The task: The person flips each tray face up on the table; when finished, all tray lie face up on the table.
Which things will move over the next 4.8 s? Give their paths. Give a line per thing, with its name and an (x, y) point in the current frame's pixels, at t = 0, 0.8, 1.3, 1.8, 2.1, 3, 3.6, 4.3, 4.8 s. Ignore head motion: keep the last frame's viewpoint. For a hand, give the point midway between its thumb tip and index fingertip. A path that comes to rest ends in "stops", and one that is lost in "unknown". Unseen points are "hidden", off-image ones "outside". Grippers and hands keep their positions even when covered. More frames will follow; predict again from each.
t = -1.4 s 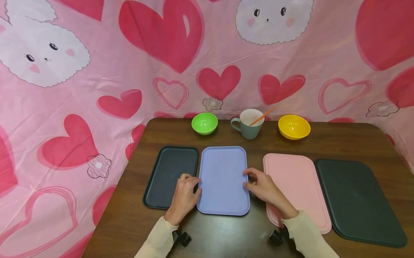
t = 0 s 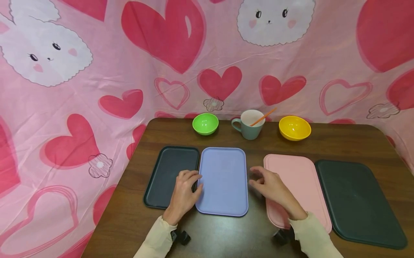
left hand: (202, 183) (236, 195) (258, 204) (270, 208) (274, 212) (273, 215) (273, 214) (280, 216) (285, 216)
right hand: (252, 177) (279, 167) (292, 161) (302, 158) (305, 156) (305, 155) (304, 156) (303, 161) (303, 162)

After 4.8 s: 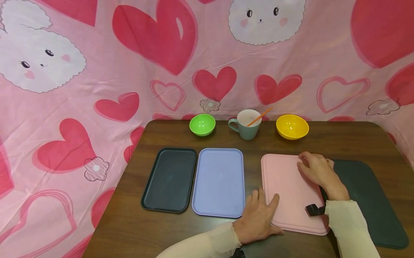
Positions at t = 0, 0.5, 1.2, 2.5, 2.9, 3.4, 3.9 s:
pink plastic tray: (293, 191) (293, 191) (290, 183) (285, 181) (283, 181) stops
left hand: (282, 217) (280, 216) (279, 205) (284, 205) (286, 208) (288, 208) (290, 210)
right hand: (301, 161) (299, 162) (302, 156) (297, 156) (293, 156) (290, 155) (288, 155)

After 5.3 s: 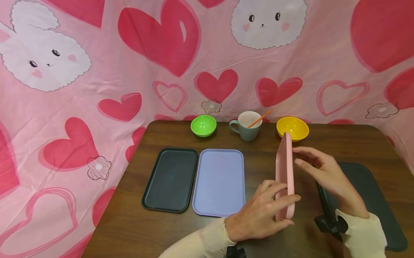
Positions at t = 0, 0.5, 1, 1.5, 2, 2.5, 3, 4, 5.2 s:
left hand: (299, 213) (307, 215) (314, 215) (316, 213) (314, 214) (286, 205) (270, 201) (271, 196) (265, 214)
right hand: (297, 156) (301, 160) (305, 167) (302, 171) (304, 170) (309, 170) (312, 172) (318, 175) (313, 186)

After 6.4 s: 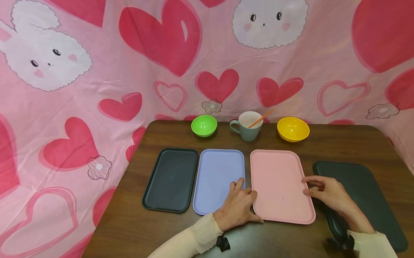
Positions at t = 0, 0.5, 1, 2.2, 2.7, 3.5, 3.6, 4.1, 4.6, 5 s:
left hand: (258, 214) (257, 215) (263, 211) (317, 229) (339, 241) (344, 247) (345, 245) (349, 238) (352, 233) (352, 231)
right hand: (304, 188) (303, 188) (313, 182) (356, 176) (362, 175) (368, 173) stops

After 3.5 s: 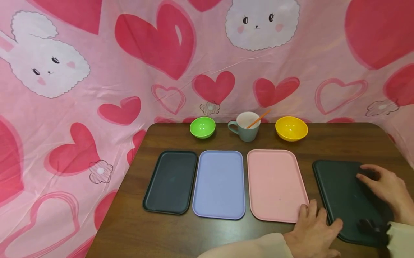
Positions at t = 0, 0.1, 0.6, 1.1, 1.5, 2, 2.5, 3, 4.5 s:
large dark green tray: (356, 201) (356, 201) (356, 201) (357, 202) (358, 202) (358, 203) (358, 200) (355, 196) (347, 188)
left hand: (343, 246) (344, 244) (348, 237) (351, 232) (351, 230) (352, 230) (352, 226) (350, 217) (341, 205)

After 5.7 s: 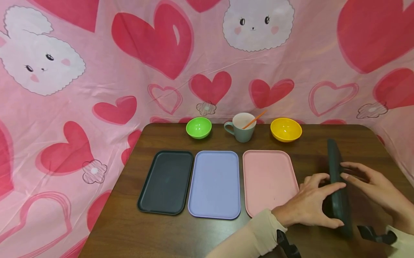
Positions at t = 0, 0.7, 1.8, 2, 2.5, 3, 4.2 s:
large dark green tray: (338, 186) (341, 184) (348, 186) (345, 187) (343, 187) (345, 186) (350, 185)
left hand: (349, 207) (361, 215) (383, 231) (384, 232) (383, 231) (353, 208) (325, 201)
right hand: (346, 172) (354, 170) (372, 172) (369, 174) (371, 177) (376, 176) (389, 175)

